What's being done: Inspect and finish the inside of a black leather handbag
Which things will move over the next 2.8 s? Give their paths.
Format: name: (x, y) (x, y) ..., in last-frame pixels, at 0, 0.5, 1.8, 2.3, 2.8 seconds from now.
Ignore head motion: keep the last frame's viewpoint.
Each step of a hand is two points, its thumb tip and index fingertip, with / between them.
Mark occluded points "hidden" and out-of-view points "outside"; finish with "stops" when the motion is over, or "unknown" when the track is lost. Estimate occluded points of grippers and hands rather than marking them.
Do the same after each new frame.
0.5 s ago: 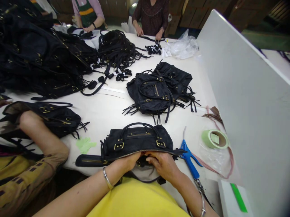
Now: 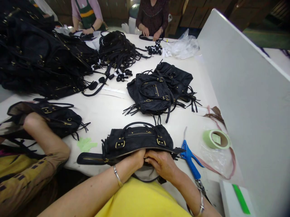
right hand: (148, 159)/(144, 159) (151, 151)/(151, 159) (150, 158)/(150, 165) (149, 159)/(151, 167) (148, 159)/(146, 163)

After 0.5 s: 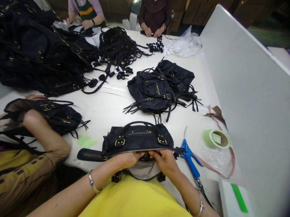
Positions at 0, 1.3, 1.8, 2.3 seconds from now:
right hand: (151, 150)/(151, 158) (150, 157)/(150, 163) (150, 158)/(151, 165) (148, 158)/(146, 162)

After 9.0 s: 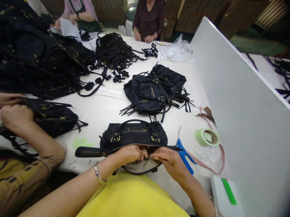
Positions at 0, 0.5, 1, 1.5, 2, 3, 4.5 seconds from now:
right hand: (155, 156)/(149, 158) (152, 152)/(153, 148) (152, 151)/(150, 149) (152, 150)/(150, 149) (151, 151)/(149, 151) (149, 152)/(148, 157) (166, 154)/(163, 153)

